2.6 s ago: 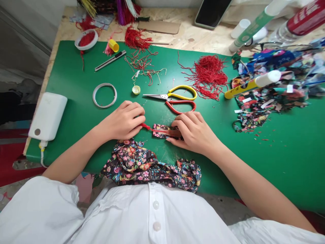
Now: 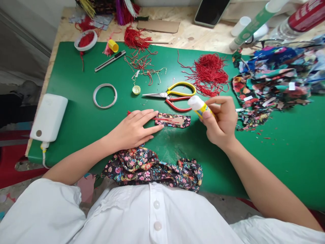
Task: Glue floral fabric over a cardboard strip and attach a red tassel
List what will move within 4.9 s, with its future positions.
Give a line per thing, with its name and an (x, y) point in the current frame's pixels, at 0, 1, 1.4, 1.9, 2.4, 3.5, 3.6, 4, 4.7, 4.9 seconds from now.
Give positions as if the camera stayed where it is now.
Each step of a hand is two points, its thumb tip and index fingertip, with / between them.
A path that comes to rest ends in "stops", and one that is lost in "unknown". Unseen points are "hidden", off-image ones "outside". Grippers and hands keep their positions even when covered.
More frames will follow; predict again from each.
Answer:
yellow glue stick: (202, 110) (195, 101) (173, 105) (170, 105) (167, 105) hidden hidden hidden (173, 108) (175, 107)
left hand: (151, 134)/(161, 126) (160, 122)/(158, 112) (159, 122)/(156, 113) (159, 122)/(154, 114) (158, 122)/(154, 114) (158, 121)/(159, 106) (159, 121)/(159, 105) (160, 122)/(158, 108) (158, 123)/(156, 115) (157, 124)/(156, 116)
right hand: (202, 111)/(205, 106) (190, 92)/(195, 91) (166, 89)/(176, 112) (165, 100)/(173, 117) (174, 76)/(176, 104) (151, 99)/(161, 116) (151, 99)/(161, 116) (158, 95)/(170, 115) (184, 77)/(186, 103) (186, 79)/(187, 106)

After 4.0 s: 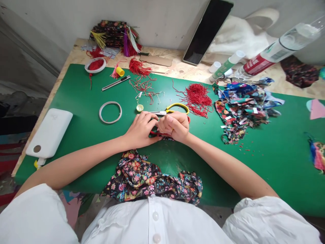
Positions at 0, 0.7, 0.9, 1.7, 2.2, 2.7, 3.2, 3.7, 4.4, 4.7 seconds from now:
yellow glue stick: hidden (177, 126) (179, 126) (185, 133) (188, 137) (204, 128) (192, 135) (195, 129) (189, 134) (187, 132)
left hand: (161, 136)/(159, 125) (159, 137)/(157, 130) stops
right hand: (166, 116)/(173, 132) (185, 104)/(186, 122) (188, 106)/(187, 125) (178, 121)/(184, 136) (194, 121)/(197, 137) (217, 110)/(214, 127) (196, 125)/(199, 138) (211, 106)/(208, 124) (192, 121)/(190, 136) (196, 114)/(192, 130)

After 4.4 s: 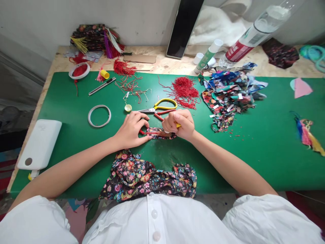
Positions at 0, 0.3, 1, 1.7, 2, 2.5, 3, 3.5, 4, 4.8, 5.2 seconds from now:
yellow glue stick: (174, 127) (172, 125) (177, 128) (183, 130) (184, 132) (182, 135) (192, 123) (182, 131) (177, 132) (176, 131) (188, 123)
right hand: (173, 114)/(176, 129) (177, 107)/(178, 123) (162, 125)/(167, 135) (184, 119)/(190, 133) (183, 121)/(190, 136) (179, 126)/(186, 140) (204, 104)/(201, 124) (183, 119)/(187, 135) (184, 116)/(185, 132) (179, 116)/(179, 133) (204, 103)/(195, 124)

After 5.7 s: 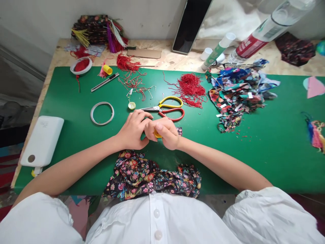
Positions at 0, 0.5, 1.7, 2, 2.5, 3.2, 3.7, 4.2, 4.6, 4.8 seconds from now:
yellow glue stick: (157, 134) (157, 135) (188, 132) (194, 131) (188, 131) (179, 131) (155, 135) (159, 134) (163, 132) (167, 128)
right hand: (156, 124)/(156, 141) (156, 122)/(157, 138) (202, 116)/(195, 135) (210, 118)/(203, 135) (188, 127)/(189, 140) (187, 121)/(182, 133) (148, 123)/(156, 138) (148, 124)/(161, 136) (152, 123)/(166, 135) (161, 116)/(172, 130)

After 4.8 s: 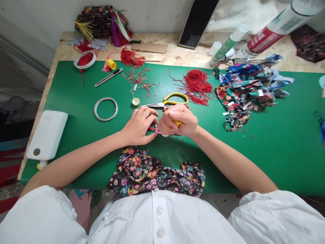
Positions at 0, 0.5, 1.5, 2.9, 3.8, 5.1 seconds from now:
yellow glue stick: (174, 125) (171, 122) (163, 124) (175, 125) (186, 126) (209, 114)
right hand: (168, 112)/(178, 127) (168, 109)/(170, 125) (157, 112)/(162, 126) (166, 115)/(173, 129) (181, 112)/(186, 128) (205, 100)/(210, 109)

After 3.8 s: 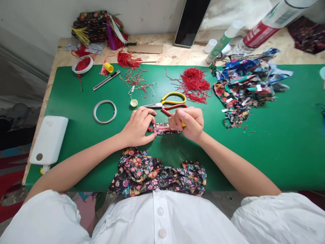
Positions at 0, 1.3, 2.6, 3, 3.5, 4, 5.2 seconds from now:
yellow glue stick: (182, 125) (206, 112) (192, 121) (190, 122) (250, 73) (229, 99) (232, 101)
left hand: (154, 132)/(153, 125) (154, 133)/(154, 125) (154, 133)/(153, 125) (154, 133)/(153, 125) (154, 133)/(153, 125) (153, 134)/(154, 124) (154, 144)/(150, 147)
right hand: (177, 111)/(183, 127) (201, 98)/(207, 107) (187, 112)/(194, 118) (190, 112)/(192, 115) (248, 78)/(235, 81) (212, 105)/(224, 97) (166, 170)/(167, 160)

